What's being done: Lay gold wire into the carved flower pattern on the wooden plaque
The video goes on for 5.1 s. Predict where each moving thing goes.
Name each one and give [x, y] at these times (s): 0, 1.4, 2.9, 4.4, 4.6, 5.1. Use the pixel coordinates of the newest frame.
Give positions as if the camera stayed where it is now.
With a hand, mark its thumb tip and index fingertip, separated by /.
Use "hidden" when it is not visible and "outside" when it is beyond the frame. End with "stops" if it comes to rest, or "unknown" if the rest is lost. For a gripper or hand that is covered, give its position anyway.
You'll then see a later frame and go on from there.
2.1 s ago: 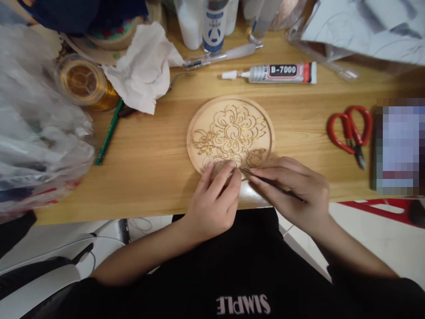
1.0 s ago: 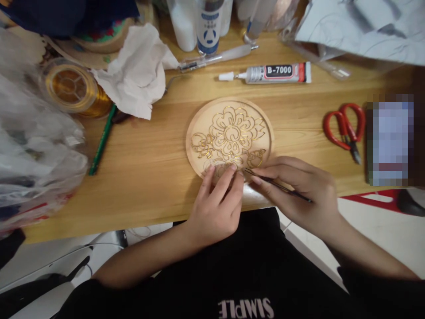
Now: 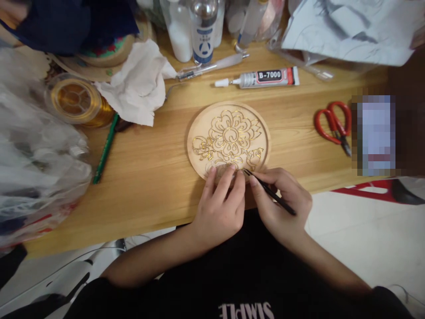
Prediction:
round wooden plaque with flower pattern: [228, 144] [222, 154] [220, 151] stops
black tweezers: [270, 191] [277, 175] [284, 170] [280, 172] [279, 174] [277, 177]
left hand: [241, 195]/[247, 182] [257, 195]/[253, 175] [240, 201]/[243, 169] [235, 195]/[243, 170] stops
right hand: [253, 182]/[251, 178] [261, 167]/[255, 167] [265, 164]/[263, 158] [254, 172]/[250, 162] stops

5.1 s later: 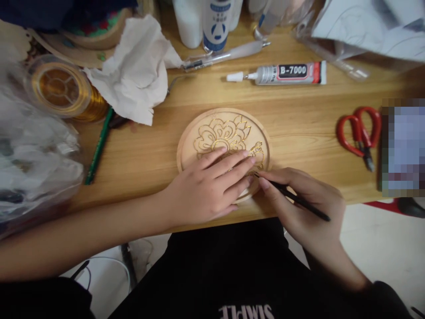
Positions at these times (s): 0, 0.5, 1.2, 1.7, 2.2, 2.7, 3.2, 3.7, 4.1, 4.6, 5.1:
round wooden plaque with flower pattern: [223, 157] [224, 156] [224, 158] [220, 166] [219, 167] [218, 167] stops
black tweezers: [291, 195] [289, 197] [346, 195] [309, 187] [289, 191] [275, 194] [315, 180] [294, 165] [289, 172] [278, 181] [281, 183]
left hand: [239, 204]/[250, 178] [239, 201]/[249, 178] [245, 202]/[253, 177] [261, 187]/[255, 163] [266, 188]/[254, 161] [259, 188]/[254, 158] [263, 187]/[252, 160] [262, 185]/[253, 159] [259, 186]/[252, 160] [247, 186]/[256, 167] [250, 185]/[253, 160]
right hand: [263, 184]/[260, 177] [260, 186]/[258, 178] [317, 169]/[312, 157] [292, 177]/[291, 162] [273, 185]/[269, 167] [268, 190]/[255, 169] [287, 172]/[290, 146] [273, 166]/[268, 158] [270, 169]/[266, 161] [261, 177]/[262, 161] [267, 176]/[267, 166]

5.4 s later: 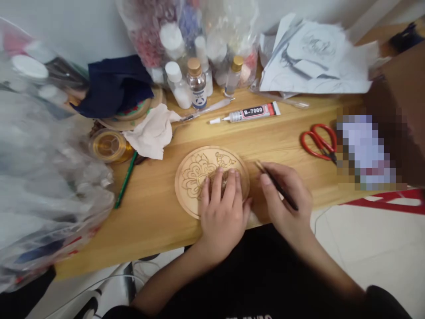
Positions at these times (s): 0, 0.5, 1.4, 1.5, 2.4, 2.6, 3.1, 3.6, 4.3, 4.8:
round wooden plaque with flower pattern: [212, 183] [213, 186] [217, 182] [217, 182] [216, 184] [216, 184] [217, 185] [222, 189] stops
black tweezers: [277, 185] [263, 187] [262, 187] [262, 186] [261, 188] [262, 188] [262, 186] [267, 175] [261, 168] [260, 166]
left hand: [249, 196]/[239, 175] [247, 199]/[238, 173] [235, 198]/[233, 172] [234, 198]/[234, 172] [229, 196]/[233, 171] [229, 196]/[232, 172] [230, 209]/[233, 170] [241, 222]/[232, 169] [242, 214]/[233, 168] [241, 210]/[233, 168]
right hand: [263, 180]/[260, 166] [252, 182]/[246, 177] [249, 182]/[245, 175] [249, 182]/[245, 175] [247, 184]/[243, 175] [246, 185]/[244, 176] [248, 183]/[245, 175] [252, 175]/[249, 169] [240, 169]/[247, 165] [238, 168]/[246, 164]

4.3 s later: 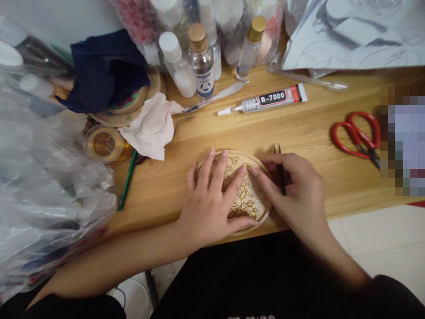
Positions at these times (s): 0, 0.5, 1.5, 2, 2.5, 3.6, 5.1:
round wooden plaque with flower pattern: [232, 194] [233, 194] [231, 191] [233, 191] [233, 190] [234, 190] [242, 194]
black tweezers: [280, 171] [279, 168] [279, 161] [279, 160] [276, 164] [280, 162] [287, 184]
left hand: [254, 220]/[245, 169] [253, 216]/[244, 169] [255, 213]/[244, 169] [254, 214]/[244, 169] [254, 213]/[244, 170] [253, 211]/[244, 168] [262, 202]/[244, 168]
right hand: [254, 170]/[262, 166] [251, 169]/[261, 165] [257, 169]/[244, 163] [257, 166]/[244, 162] [252, 169]/[242, 164] [263, 166]/[249, 165] [274, 167]/[266, 165]

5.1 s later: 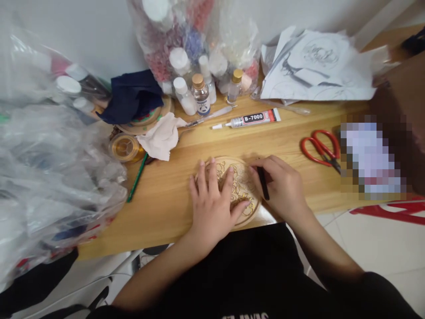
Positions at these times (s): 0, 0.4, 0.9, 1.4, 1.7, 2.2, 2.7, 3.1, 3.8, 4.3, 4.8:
black tweezers: [263, 182] [253, 178] [250, 179] [250, 181] [249, 183] [249, 181] [249, 181] [253, 178] [259, 178] stops
left hand: [246, 199]/[232, 169] [246, 198]/[232, 169] [246, 199]/[231, 170] [245, 199]/[231, 169] [246, 198]/[231, 168] [229, 192]/[224, 165] [235, 197]/[231, 167] [234, 196]/[230, 166] stops
right hand: [253, 168]/[248, 167] [244, 164]/[243, 167] [242, 165]/[239, 167] [242, 170]/[233, 165] [241, 171]/[234, 167] [240, 171]/[233, 168] [242, 169]/[236, 165] [243, 171]/[235, 162] [251, 172]/[243, 162] stops

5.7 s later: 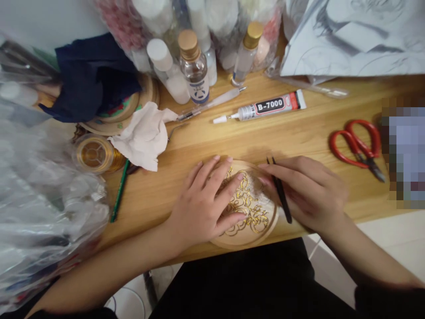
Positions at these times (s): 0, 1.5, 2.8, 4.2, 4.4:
black tweezers: [280, 191] [277, 192] [279, 195] [274, 180] [273, 182]
right hand: [268, 178]/[263, 169] [252, 190]/[248, 178] [257, 195]/[254, 180] [253, 179]/[244, 177] [252, 182]/[243, 178]

